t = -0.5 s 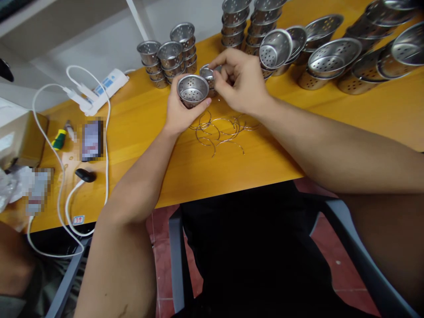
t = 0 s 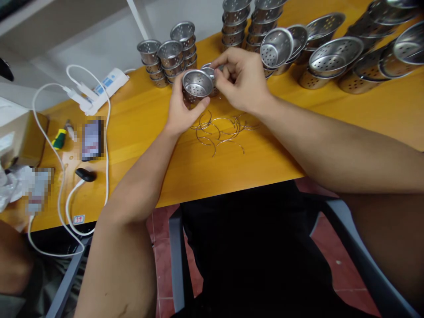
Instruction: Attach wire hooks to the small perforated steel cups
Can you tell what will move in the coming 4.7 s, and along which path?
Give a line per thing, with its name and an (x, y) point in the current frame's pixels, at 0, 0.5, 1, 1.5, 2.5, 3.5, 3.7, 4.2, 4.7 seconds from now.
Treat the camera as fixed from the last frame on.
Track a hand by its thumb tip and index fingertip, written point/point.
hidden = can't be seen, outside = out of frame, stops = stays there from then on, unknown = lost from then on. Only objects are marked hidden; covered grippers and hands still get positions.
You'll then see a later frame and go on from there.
small perforated steel cup: (197, 86) (196, 92) (200, 94) (200, 94) (196, 93) (189, 87) (183, 86) (186, 84) (201, 89)
curved wire hook: (210, 69) (206, 82) (207, 84) (206, 85) (200, 95) (191, 87) (185, 87) (187, 86) hidden
left hand: (205, 103)/(192, 73) (209, 107)/(195, 77) (217, 115)/(201, 80) (218, 114)/(202, 82) (210, 109)/(201, 84) (203, 98)/(186, 71) (199, 93)/(179, 70) (203, 92)/(181, 66) (213, 111)/(197, 70)
right hand: (206, 79)/(210, 76) (203, 90)/(206, 88) (203, 90)/(209, 89) (204, 90)/(209, 89) (200, 97)/(208, 94) (213, 88)/(204, 80) (218, 89)/(212, 80) (204, 97)/(203, 84) (197, 113)/(190, 92)

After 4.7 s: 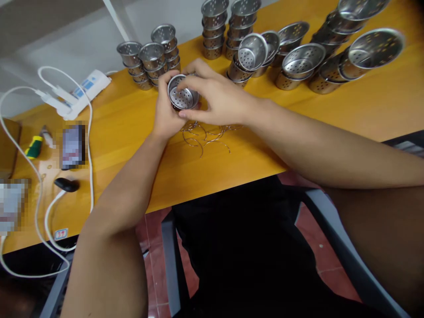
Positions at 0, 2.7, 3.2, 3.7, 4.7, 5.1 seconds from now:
small perforated steel cup: (182, 93) (308, 52) stops
small perforated steel cup: hidden (187, 89) (182, 87) (178, 86) (169, 89) (171, 89)
small perforated steel cup: hidden (189, 99) (186, 99) (183, 100) (173, 101) (174, 102)
curved wire hook: hidden hidden (214, 120) (208, 106) (203, 95) (202, 91)
left hand: (197, 114)/(178, 74) (196, 107)/(182, 99) (191, 100)/(177, 98) (185, 98)/(175, 89) (188, 97)/(169, 74) (190, 98)/(171, 74)
right hand: (181, 116)/(173, 96) (248, 121)/(236, 98) (221, 121)/(219, 119) (202, 108)/(200, 106) unknown

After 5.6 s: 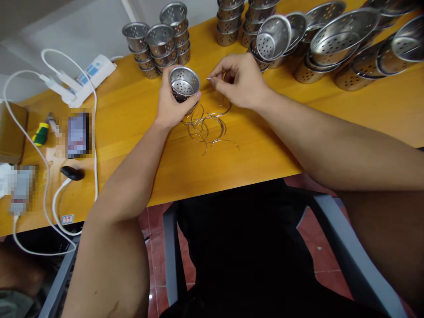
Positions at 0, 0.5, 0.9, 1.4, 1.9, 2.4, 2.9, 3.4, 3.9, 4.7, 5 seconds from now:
small perforated steel cup: (184, 83) (188, 81) (183, 78) (180, 79) (178, 77) (176, 76) (186, 80) (196, 85) (200, 87) (200, 88) (192, 88)
small perforated steel cup: (186, 98) (194, 111) stops
curved wire hook: (211, 80) (213, 73) (211, 69) (211, 70) (210, 70) (211, 70) (209, 70) (207, 71) (204, 71) (205, 72) (201, 93)
right hand: (208, 84)/(209, 84) (206, 77)/(212, 75) (208, 73)/(212, 73) (206, 76)/(212, 75) (207, 75)/(212, 76) (207, 76)/(212, 75) (203, 75)/(212, 75) (198, 75)/(207, 76) (198, 79)/(208, 79) (203, 79)/(207, 77) (205, 100)/(203, 93)

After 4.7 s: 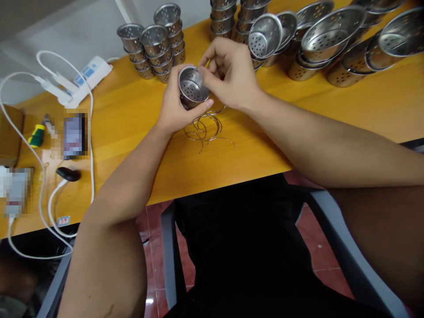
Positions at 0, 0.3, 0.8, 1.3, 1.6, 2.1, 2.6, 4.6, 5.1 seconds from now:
small perforated steel cup: (194, 86) (186, 86) (189, 86) (188, 86) (182, 83) (183, 83) (208, 55) (236, 47) (249, 41)
curved wire hook: (198, 70) (194, 90) (193, 87) (192, 88) (189, 83) (187, 85) hidden hidden hidden
leaning stack of perforated steel cups: (264, 40) (264, 40) (264, 40) (264, 40) (264, 40) (264, 40) (264, 40) (264, 40) (284, 41)
left hand: (210, 109)/(194, 70) (204, 104)/(191, 72) (204, 106)/(194, 71) (202, 102)/(191, 70) (200, 98)/(184, 66) (202, 99)/(186, 66) (200, 100)/(181, 62) (197, 94)/(190, 79) (197, 95)/(191, 80)
right hand: (197, 77)/(201, 75) (199, 97)/(197, 91) (190, 98)/(202, 88) (190, 94)/(199, 76) (198, 82)/(193, 75) (193, 102)/(188, 94) (208, 75)/(207, 70) (209, 77)/(214, 54) (217, 85)/(233, 57)

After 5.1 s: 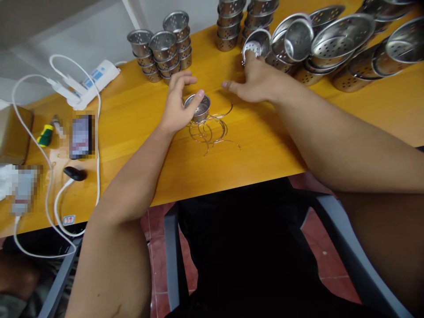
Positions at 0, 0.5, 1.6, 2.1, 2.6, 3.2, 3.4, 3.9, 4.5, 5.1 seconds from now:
small perforated steel cup: (256, 46) (248, 54) (254, 53) stops
small perforated steel cup: (198, 107) (198, 105) (182, 84) (184, 86) (197, 93) (201, 94) (201, 94) (195, 92) (198, 92) (201, 94)
curved wire hook: hidden hidden (206, 106) (203, 85) (205, 81) (207, 80) (209, 79) (211, 79) (210, 79) (207, 82)
left hand: (204, 98)/(198, 84) (208, 123)/(199, 83) (201, 97)/(178, 69) (202, 99)/(181, 72) (214, 113)/(196, 79) (216, 116)/(200, 84) (215, 115)/(201, 79) (214, 112)/(198, 79) (212, 112)/(199, 80) (217, 116)/(200, 83)
right hand: (223, 89)/(239, 62) (225, 81)/(227, 56) (209, 112)/(209, 111) (203, 91)/(203, 85) (203, 88)/(207, 87) (202, 85)/(205, 87) (204, 82)/(206, 85) (204, 86)/(207, 84) (208, 81)/(211, 85) (208, 87)/(207, 89)

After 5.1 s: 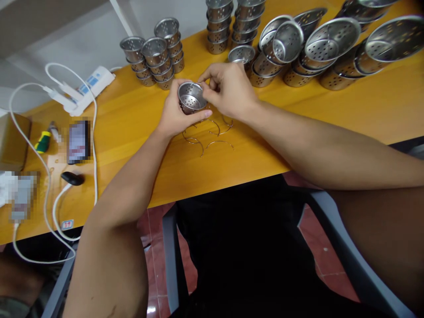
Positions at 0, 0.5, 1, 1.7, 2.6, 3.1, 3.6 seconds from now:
small perforated steel cup: (241, 57) (241, 57) (241, 57) (241, 57) (236, 64) (244, 90) (280, 81)
small perforated steel cup: (192, 97) (184, 97) (188, 96) (186, 95) (185, 93) (186, 94) (188, 92)
curved wire hook: (197, 86) (191, 97) (191, 98) (188, 97) stops
left hand: (209, 118)/(192, 87) (197, 108)/(191, 91) (204, 113)/(192, 88) (202, 109)/(187, 84) (201, 107)/(182, 80) stops
right hand: (198, 91)/(198, 92) (193, 101)/(197, 94) (186, 105)/(200, 97) (186, 105)/(194, 87) (208, 89)/(221, 66) (227, 105)/(243, 103) (256, 97)/(272, 91)

